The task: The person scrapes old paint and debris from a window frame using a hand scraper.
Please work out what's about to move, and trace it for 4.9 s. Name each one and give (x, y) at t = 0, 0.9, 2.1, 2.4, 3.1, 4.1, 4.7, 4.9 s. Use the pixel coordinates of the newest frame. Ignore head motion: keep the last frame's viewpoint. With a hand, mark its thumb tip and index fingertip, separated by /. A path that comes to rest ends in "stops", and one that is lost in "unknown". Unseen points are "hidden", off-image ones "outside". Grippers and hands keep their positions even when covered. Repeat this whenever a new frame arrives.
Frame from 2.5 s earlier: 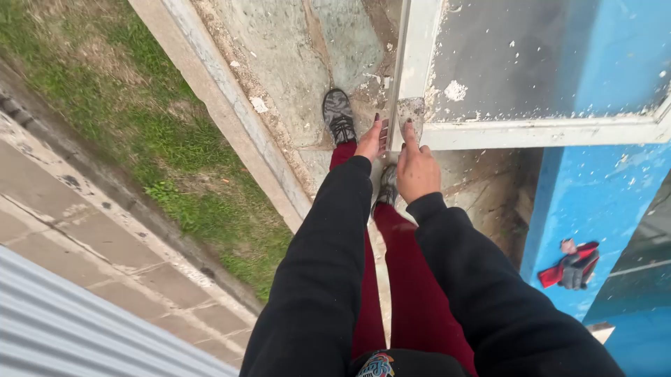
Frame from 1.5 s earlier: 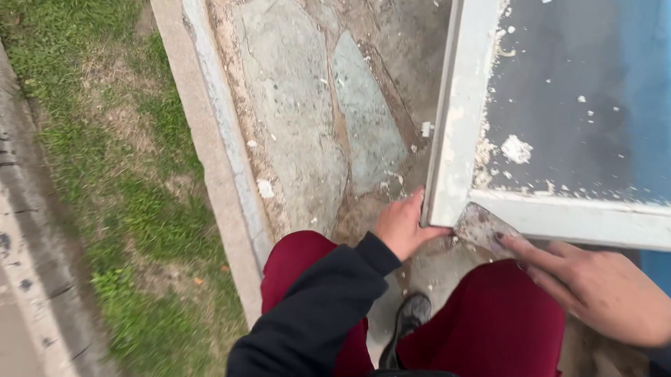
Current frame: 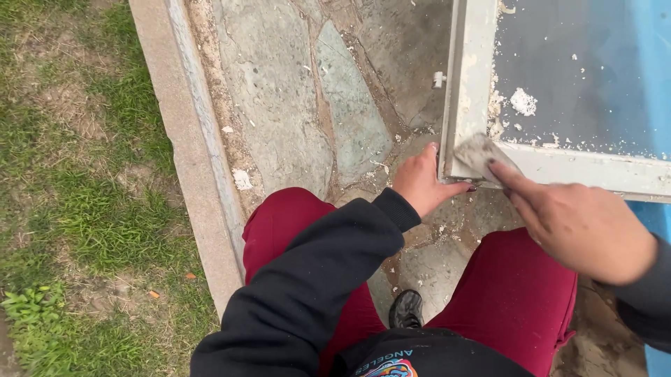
metal hand scraper with wooden handle: (495, 168) (490, 151) (484, 105) (478, 91) (482, 68) (510, 199) (487, 166) (487, 167)
right hand: (516, 200)/(500, 159) (513, 182)/(501, 152) (498, 126)/(484, 116) (492, 110)/(479, 98) (495, 87)/(480, 89) (530, 236)/(519, 199) (501, 199)/(494, 164) (502, 199)/(493, 162)

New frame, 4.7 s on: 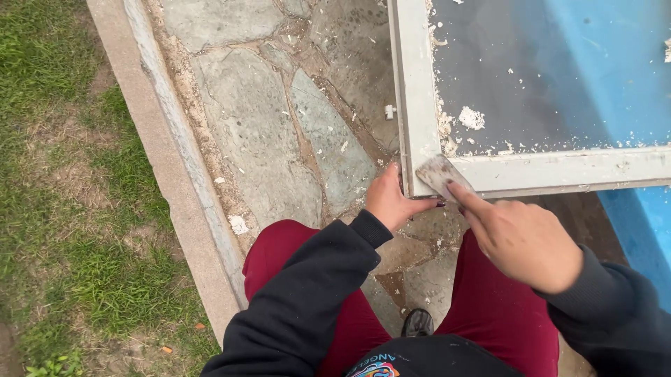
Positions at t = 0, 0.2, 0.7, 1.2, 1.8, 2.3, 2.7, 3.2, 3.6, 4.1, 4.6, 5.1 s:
metal hand scraper with wooden handle: (452, 185) (452, 186) (454, 176) (482, 195) (486, 181) (479, 183) (470, 182) (474, 178) (469, 177) (502, 74) (499, 67) (468, 48)
left hand: (435, 204)/(409, 179) (432, 205)/(407, 178) (432, 201)/(405, 179) (428, 197)/(402, 170) (431, 198)/(398, 163) (424, 198)/(393, 166) (431, 196)/(396, 168) (423, 197)/(395, 162) (428, 196)/(396, 166) (431, 198)/(399, 160) stops
right hand: (470, 214)/(458, 182) (471, 214)/(456, 180) (475, 199)/(457, 174) (516, 217)/(479, 196) (525, 196)/(478, 176) (516, 196)/(470, 179) (509, 194)/(462, 182) (517, 188)/(467, 177) (502, 188)/(459, 178) (539, 122)/(491, 66) (531, 159)/(485, 52) (456, 65)/(455, 33)

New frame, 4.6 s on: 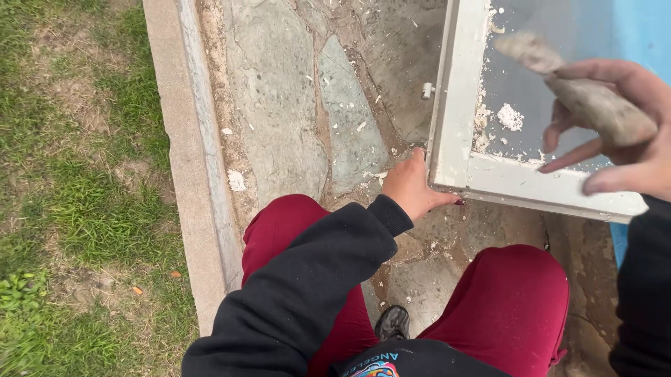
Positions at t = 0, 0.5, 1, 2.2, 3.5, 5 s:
metal hand scraper with wooden handle: (571, 84) (535, 57) (524, 52) (488, 72) (496, 90) (484, 119)
right hand: (580, 188)/(559, 65) (517, 74)/(525, 38) (510, 94)/(520, 39) (487, 114)/(484, 97) (489, 131)/(488, 116) (473, 162)/(490, 152)

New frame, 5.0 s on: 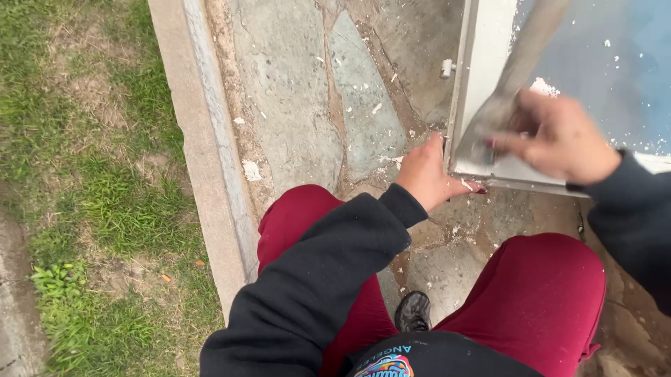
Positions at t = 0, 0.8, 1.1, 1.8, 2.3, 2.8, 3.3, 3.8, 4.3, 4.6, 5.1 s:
metal hand scraper with wooden handle: (506, 92) (509, 94) (500, 96) (505, 78) (497, 71) (497, 72) (489, 81) (497, 72) (547, 48) (540, 37) (483, 48)
right hand: (493, 141)/(513, 129) (499, 146)/(518, 132) (496, 149)/(503, 134) (487, 132)/(509, 122) (480, 123)/(481, 96) (478, 127)/(484, 104) (474, 134)/(474, 108) (480, 123)/(478, 83) (516, 105)/(524, 90) (513, 92)/(531, 79) (490, 103)/(507, 88)

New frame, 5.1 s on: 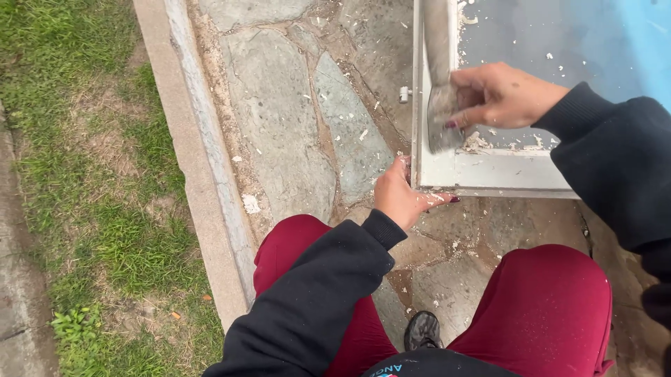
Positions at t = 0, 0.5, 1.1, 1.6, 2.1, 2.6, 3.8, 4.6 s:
metal hand scraper with wooden handle: (440, 79) (431, 99) (439, 99) (455, 129) (467, 102) (455, 111) outside outside
left hand: (449, 200)/(416, 171) (449, 203)/(416, 168) (451, 204)/(420, 174) (450, 204)/(419, 174) (450, 206)/(417, 172) (451, 205)/(418, 172) (436, 209)/(409, 173) (409, 211)/(394, 184)
right hand: (455, 125)/(468, 111) (453, 142)/(460, 128) (461, 141)/(467, 128) (478, 168)/(468, 158) (456, 151)/(468, 141) (451, 160)/(461, 148) (639, 234)/(659, 239) outside

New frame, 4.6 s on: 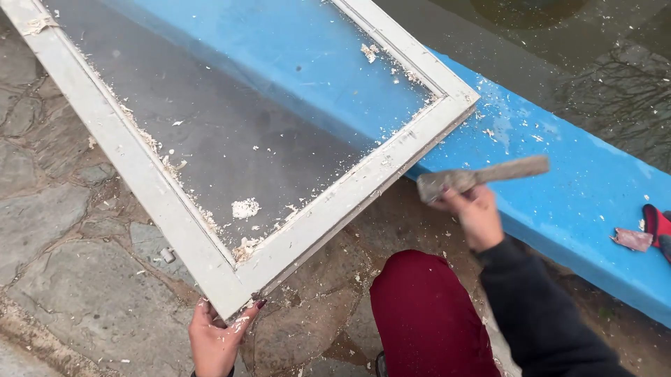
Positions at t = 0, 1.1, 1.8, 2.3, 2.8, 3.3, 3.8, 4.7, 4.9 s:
metal hand scraper with wooden handle: (479, 177) (498, 110) (482, 125) (460, 148) (440, 172) (442, 183) (411, 198) (387, 224) (343, 252)
left hand: (254, 313)/(229, 299) (242, 314)/(218, 303) (248, 318)/(223, 300) (251, 311)/(228, 297) (259, 312)/(233, 295) (266, 302)/(234, 300) (266, 302)/(234, 297) (268, 308)/(235, 284) (269, 303)/(237, 295)
right hand: (447, 190)/(445, 179) (479, 127)/(487, 117) (464, 142)/(474, 131) (441, 167)/(452, 153) (421, 192)/(430, 178) (423, 194)/(433, 191) (390, 211)/(401, 206) (365, 239)/(378, 241) (329, 261)/(340, 255)

